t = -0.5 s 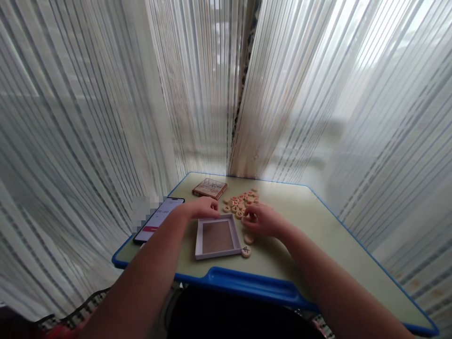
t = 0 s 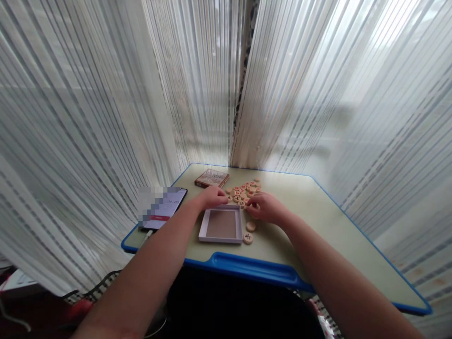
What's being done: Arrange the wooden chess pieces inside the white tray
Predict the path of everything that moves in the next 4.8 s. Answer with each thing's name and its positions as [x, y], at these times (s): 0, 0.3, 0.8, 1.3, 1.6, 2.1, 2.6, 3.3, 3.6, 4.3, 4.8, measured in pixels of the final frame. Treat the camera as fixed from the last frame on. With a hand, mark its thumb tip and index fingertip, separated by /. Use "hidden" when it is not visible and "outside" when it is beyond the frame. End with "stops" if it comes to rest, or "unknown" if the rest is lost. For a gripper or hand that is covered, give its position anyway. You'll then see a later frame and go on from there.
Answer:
wooden chess piece with dark character: hidden hidden hidden hidden hidden hidden hidden hidden hidden [269, 223] [258, 222]
right hand: [249, 207]/[249, 210] [248, 203]/[250, 212] [247, 204]/[243, 204] [244, 203]/[245, 203] [244, 206]/[244, 205] [245, 207]/[245, 204] [259, 217]/[252, 215] [254, 213]/[247, 213] [250, 228]/[253, 224] [261, 209]/[260, 209] [261, 221]/[263, 226]

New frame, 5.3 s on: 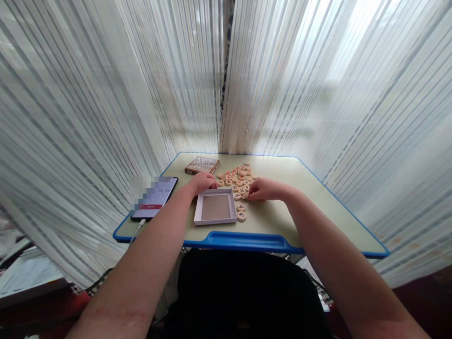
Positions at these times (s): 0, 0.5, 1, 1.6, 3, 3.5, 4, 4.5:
white square tray: [215, 207] [215, 207] [215, 207] [215, 207] [215, 207] [215, 207] [215, 207] [225, 216]
left hand: [213, 184]/[217, 188] [215, 176]/[217, 184] [227, 180]/[229, 177] [226, 179]/[228, 179] [222, 175]/[220, 175] [221, 177]/[221, 175] [216, 183]/[215, 186] [216, 197]/[213, 198]
right hand: [250, 199]/[251, 199] [259, 185]/[259, 183] [248, 179]/[248, 180] [250, 175]/[250, 179] [247, 172]/[247, 174] [236, 175]/[234, 172] [237, 175]/[237, 174] [241, 175]/[238, 171]

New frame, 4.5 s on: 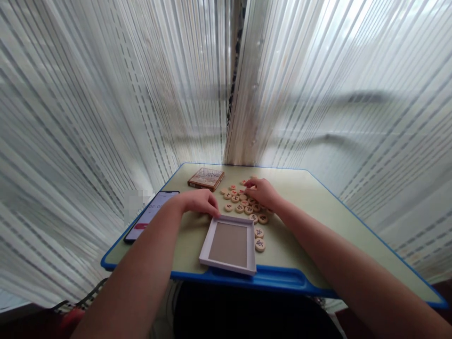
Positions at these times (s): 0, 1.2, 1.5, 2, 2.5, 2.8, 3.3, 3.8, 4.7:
white square tray: [229, 244] [230, 245] [230, 245] [230, 245] [230, 245] [230, 245] [224, 236] [225, 237] [230, 231]
wooden chess piece with red character: hidden hidden hidden [251, 191] [222, 224] [219, 227] [220, 214] [218, 215] [213, 214]
left hand: [219, 217]/[215, 217] [224, 191]/[222, 189] [225, 192]/[222, 189] [218, 194]/[221, 193] [216, 197]/[217, 199] [219, 198]/[216, 201] [213, 204]/[213, 208] [212, 209]/[212, 212] [210, 208]/[208, 210]
right hand: [247, 190]/[243, 185] [257, 184]/[256, 182] [254, 187]/[253, 187] [251, 189]/[248, 183] [223, 225]/[220, 220] [222, 224]/[217, 228] [224, 216]/[220, 218] [222, 214]/[219, 215] [223, 216]/[212, 213]

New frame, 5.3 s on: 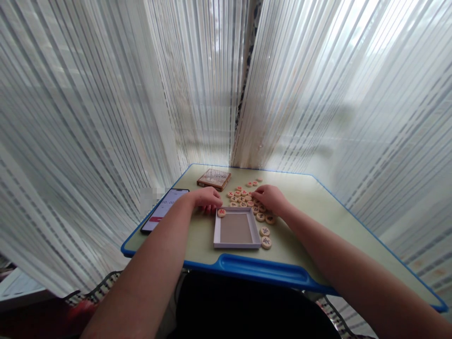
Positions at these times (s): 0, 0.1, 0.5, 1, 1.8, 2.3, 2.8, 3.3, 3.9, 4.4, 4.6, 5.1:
wooden chess piece with red character: hidden hidden [253, 188] [223, 211] [219, 211] [215, 212] [217, 212] [218, 212] [218, 212] [218, 213] [218, 213] [223, 211]
right hand: [253, 192]/[254, 196] [252, 192]/[254, 196] [253, 188]/[255, 189] [227, 210]/[227, 209] [225, 214]/[226, 211] [223, 213]/[224, 211] [225, 214]/[224, 210] [224, 213]/[224, 210] [226, 214]/[224, 210] [224, 214]/[224, 210] [225, 214]/[224, 210] [226, 211]/[226, 203]

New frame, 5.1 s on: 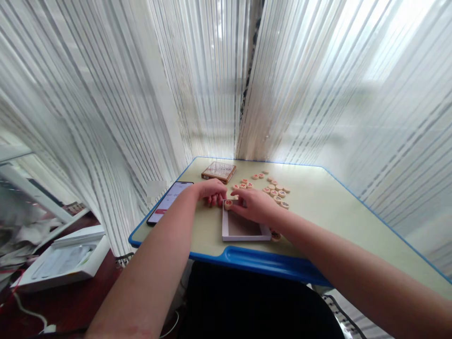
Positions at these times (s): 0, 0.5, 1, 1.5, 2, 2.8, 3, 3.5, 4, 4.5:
wooden chess piece with red character: hidden hidden hidden [256, 187] [246, 196] [245, 215] stops
left hand: [225, 196]/[226, 200] [229, 197]/[228, 201] [235, 183]/[232, 189] [232, 192]/[231, 197] [234, 202]/[235, 202] [239, 201]/[234, 201] [239, 202]/[234, 201] [236, 200]/[235, 200] stops
right hand: [232, 204]/[231, 196] [256, 181]/[253, 177] [248, 186]/[246, 183] [255, 184]/[253, 184] [247, 200]/[243, 199] [249, 217]/[244, 216] [248, 217]/[244, 216] [241, 211]/[241, 212] [233, 209]/[231, 210] [234, 208]/[227, 209]

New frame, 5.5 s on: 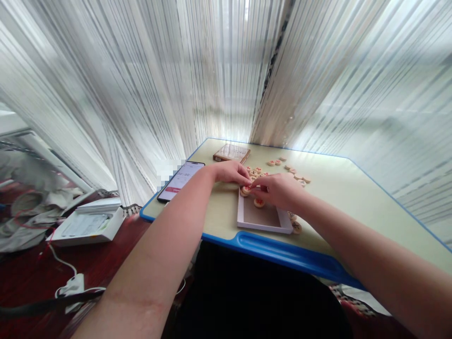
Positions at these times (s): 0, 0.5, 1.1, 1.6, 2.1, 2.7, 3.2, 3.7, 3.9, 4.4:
wooden chess piece with red character: [259, 202] [259, 202] [258, 203] [259, 207] [257, 206] [247, 200] stops
right hand: [252, 190]/[252, 189] [250, 191]/[251, 190] [263, 207]/[266, 202] [266, 208]/[254, 197] [262, 208]/[259, 202] [250, 201]/[251, 195] [248, 201]/[250, 199] [250, 201]/[249, 200] [254, 197]/[251, 197] [293, 166]/[284, 168]

